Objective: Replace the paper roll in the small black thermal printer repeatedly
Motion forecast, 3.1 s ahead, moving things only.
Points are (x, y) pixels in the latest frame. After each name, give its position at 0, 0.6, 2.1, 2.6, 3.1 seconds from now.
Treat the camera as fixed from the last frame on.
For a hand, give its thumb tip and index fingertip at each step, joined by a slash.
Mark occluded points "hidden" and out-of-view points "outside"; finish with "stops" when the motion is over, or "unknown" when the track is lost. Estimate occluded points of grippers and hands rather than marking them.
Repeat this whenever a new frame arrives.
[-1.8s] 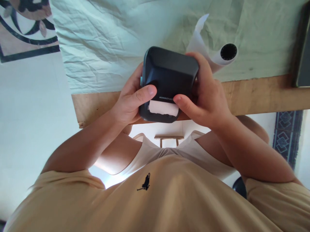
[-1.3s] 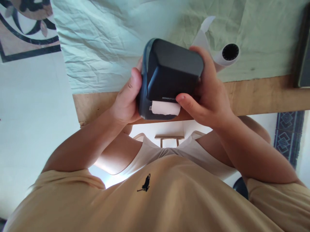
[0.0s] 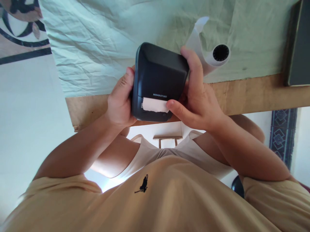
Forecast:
small black thermal printer: (159, 82) (159, 82) (166, 80) hidden hidden
thick white paper roll with narrow core: hidden hidden (160, 102) (164, 96) (167, 91)
left hand: (142, 63)/(158, 66) (137, 73)/(147, 74) (130, 67)/(155, 76) unknown
right hand: (165, 103)/(179, 52) (166, 103)/(179, 52) (182, 101)/(196, 49) (180, 76)/(192, 94) (166, 96)/(169, 78)

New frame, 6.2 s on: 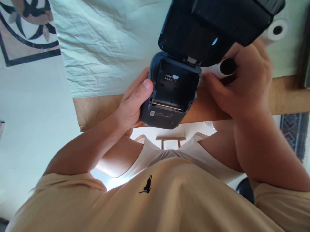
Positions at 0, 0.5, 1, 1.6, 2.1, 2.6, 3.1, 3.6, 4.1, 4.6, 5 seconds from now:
small black thermal printer: (175, 77) (176, 78) (175, 78) (176, 78) (174, 78) (173, 74) (169, 80) (169, 80) (169, 80) (170, 79) (171, 78)
thin paper roll with wide black core: (219, 70) (217, 73) (216, 70) (215, 69) (214, 70) hidden hidden (175, 73) (173, 79) (169, 84) (168, 92)
left hand: (147, 71)/(165, 79) (148, 70)/(169, 75) (149, 74)/(166, 79) (151, 71)/(169, 77) (149, 70)/(167, 77) (150, 79)/(164, 75) (155, 86)/(164, 74) (156, 84)/(164, 76) (155, 84)/(165, 75) (156, 83)/(163, 77) (150, 79)/(167, 83)
right hand: (203, 77)/(212, 68) (205, 82)/(204, 74) (213, 84)/(203, 63) (207, 79)/(204, 57) (208, 80)/(203, 57) (186, 92)/(189, 85) (183, 80)/(175, 81) (176, 82)/(178, 83) (175, 86)/(174, 84) (180, 84)/(175, 91) (174, 96)/(175, 98)

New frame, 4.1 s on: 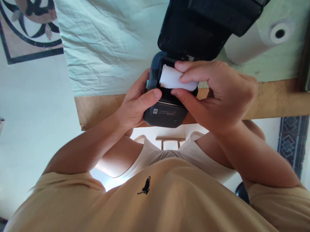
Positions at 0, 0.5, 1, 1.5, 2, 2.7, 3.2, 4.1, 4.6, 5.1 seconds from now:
small black thermal printer: (172, 81) (173, 79) (174, 79) (176, 78) (175, 77) (172, 89) (173, 89) (170, 85) (170, 86) (177, 81)
thin paper roll with wide black core: (178, 79) (175, 83) (174, 90) (173, 93) (174, 94) hidden hidden hidden hidden (176, 87)
left hand: (158, 84)/(167, 76) (159, 83)/(166, 78) (153, 79)/(169, 83) (167, 105)/(160, 55) (165, 110)/(161, 57) (157, 83)/(169, 71) (150, 68)/(171, 66) (147, 67)/(164, 74) (145, 60)/(176, 64) (152, 75)/(169, 74)
right hand: (177, 86)/(177, 84) (183, 85)/(178, 91) (177, 96)/(178, 98) (193, 100)/(198, 86) unknown

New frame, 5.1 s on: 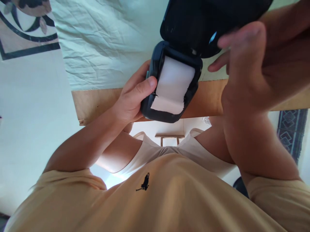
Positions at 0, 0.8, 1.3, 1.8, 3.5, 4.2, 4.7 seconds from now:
thin paper roll with wide black core: (175, 79) (175, 84) (266, 57) (261, 58) (218, 66) stops
thick white paper roll with narrow core: (258, 29) (258, 29) (258, 29) (258, 29) (263, 30) (259, 36) (256, 40)
left hand: (151, 63)/(168, 65) (160, 61)/(165, 74) (160, 62)/(166, 72) (164, 65)/(173, 67) (147, 71)/(172, 66) (150, 67)/(174, 67) (139, 68)/(170, 66)

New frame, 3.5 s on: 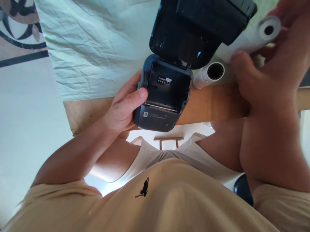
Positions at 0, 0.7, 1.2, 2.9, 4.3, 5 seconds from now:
small black thermal printer: (167, 80) (167, 80) (167, 81) (164, 80) (160, 81) (164, 82)
thick white paper roll with narrow core: (252, 39) (249, 46) (246, 49) hidden (144, 103) (154, 106)
left hand: (137, 84)/(163, 76) (139, 80)/(166, 77) (128, 82)/(161, 76) (140, 81)/(155, 77) (141, 93)/(156, 61) (155, 111)/(154, 59)
right hand: (239, 56)/(265, 3) (241, 57)/(252, 20) (232, 62)/(242, 29) (182, 106)/(164, 83) (159, 113)/(160, 115) unknown

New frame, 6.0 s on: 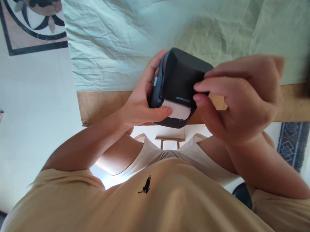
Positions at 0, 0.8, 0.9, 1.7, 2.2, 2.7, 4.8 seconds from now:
small black thermal printer: (178, 85) (179, 90) (181, 87) (180, 87) (187, 84) (188, 79) (186, 82)
thick white paper roll with narrow core: hidden hidden hidden hidden (178, 105) (187, 91) (295, 47)
left hand: (174, 112)/(170, 57) (167, 79)/(179, 68) unknown
right hand: (196, 99)/(192, 90) (181, 107)/(189, 66) (187, 102)/(196, 61) (188, 101)/(196, 63) (197, 104)/(208, 79) (217, 81)/(205, 92) (237, 58)/(260, 62)

